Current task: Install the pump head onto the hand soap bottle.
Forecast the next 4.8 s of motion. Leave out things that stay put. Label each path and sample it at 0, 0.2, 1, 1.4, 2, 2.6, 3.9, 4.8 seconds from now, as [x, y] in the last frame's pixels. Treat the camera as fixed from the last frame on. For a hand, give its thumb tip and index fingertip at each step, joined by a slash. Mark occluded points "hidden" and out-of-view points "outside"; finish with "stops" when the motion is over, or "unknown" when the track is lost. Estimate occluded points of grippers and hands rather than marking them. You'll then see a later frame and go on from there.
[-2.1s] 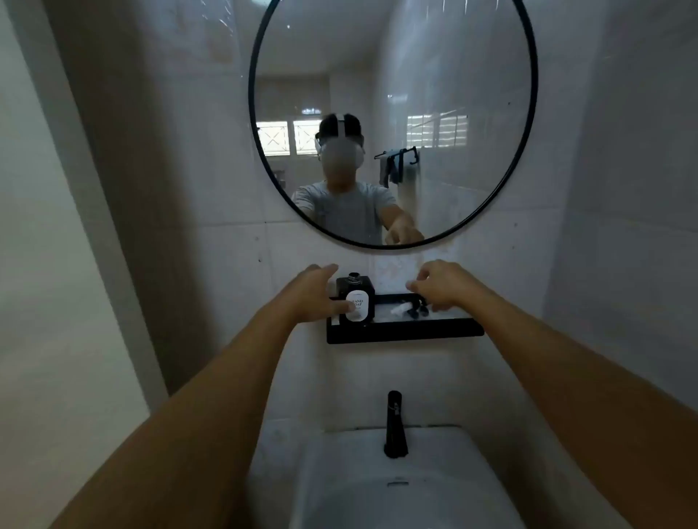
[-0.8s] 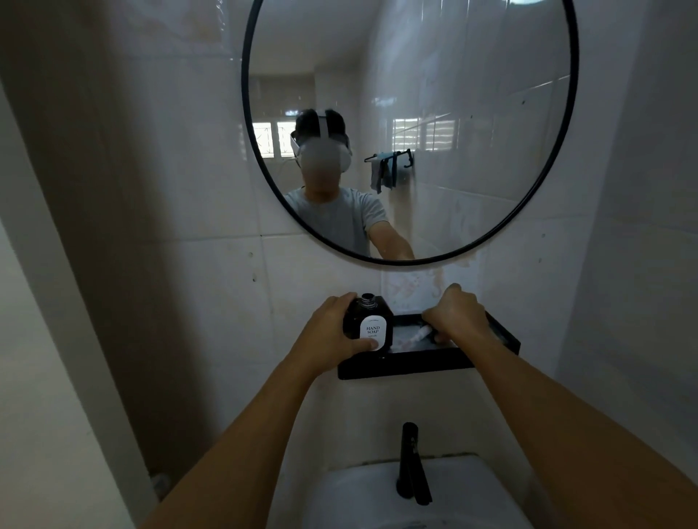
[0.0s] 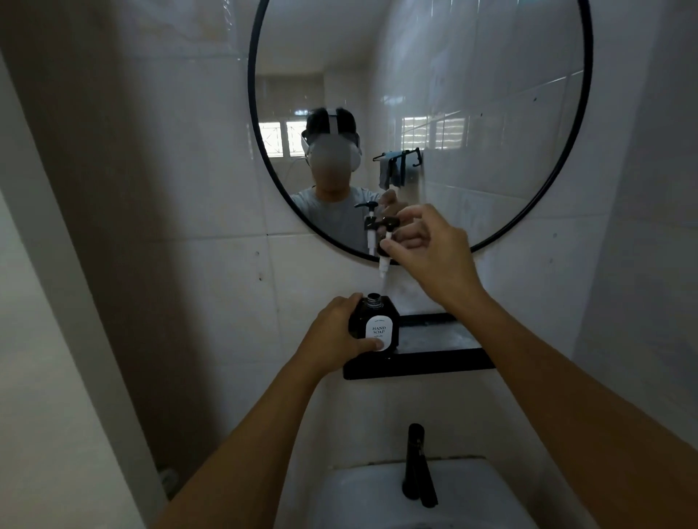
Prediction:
black soap pump head: [387, 242] [380, 253] [373, 275] [372, 284] stops
right hand: [383, 242]/[397, 217] [378, 255]/[390, 231] [370, 279]/[378, 258] [368, 291]/[378, 272] [371, 295]/[369, 288] [366, 295]/[370, 289] [369, 295]/[371, 290] [368, 296]/[372, 284]

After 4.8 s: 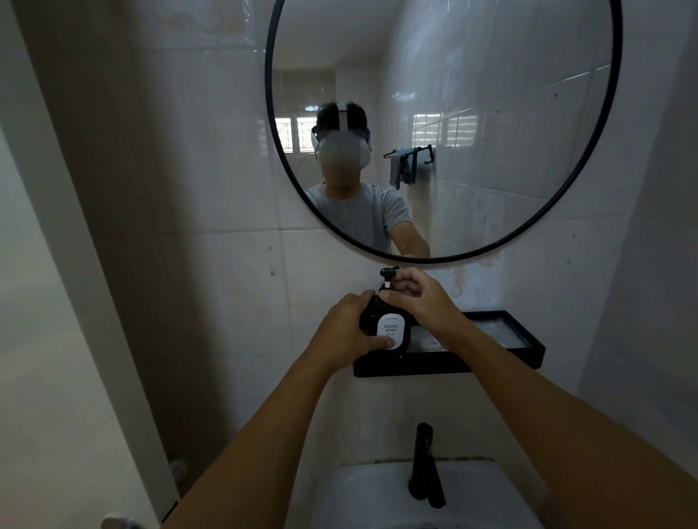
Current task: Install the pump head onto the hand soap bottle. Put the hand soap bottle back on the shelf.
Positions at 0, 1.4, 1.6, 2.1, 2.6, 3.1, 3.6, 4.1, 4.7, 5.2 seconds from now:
left hand: [395, 340]/[379, 295] [395, 340]/[379, 297] [395, 340]/[379, 299] [395, 340]/[378, 295] [394, 339]/[380, 295] [394, 340]/[378, 294] [394, 340]/[379, 293] [394, 341]/[381, 300] [394, 338]/[370, 281] [390, 342]/[379, 291]
right hand: [380, 293]/[385, 281] [384, 295]/[379, 287] [379, 297]/[385, 289] [382, 296]/[379, 285] [382, 298]/[382, 292] [381, 296]/[382, 293] [384, 296]/[381, 292] [375, 297]/[386, 293] [389, 311]/[391, 283] [403, 345]/[401, 296]

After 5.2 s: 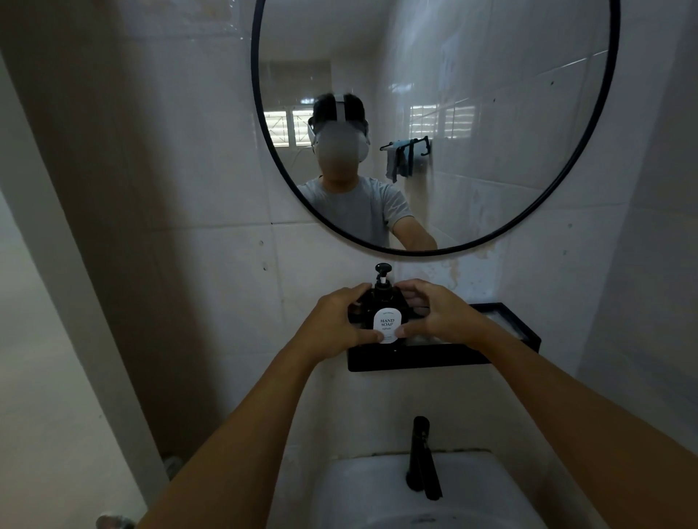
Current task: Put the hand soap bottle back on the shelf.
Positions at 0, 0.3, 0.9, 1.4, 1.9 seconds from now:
black hand soap bottle: [385, 317] [421, 302] [489, 310] stops
black soap pump head: [383, 276] [418, 261] [489, 268] stops
left hand: [384, 336]/[373, 284] [421, 322]/[406, 267] [493, 326]/[475, 281] [495, 327]/[478, 283] [491, 327]/[470, 278]
right hand: [397, 339]/[396, 289] [437, 323]/[426, 275] [509, 330]/[496, 288] [490, 274]/[492, 252] [497, 268]/[488, 255]

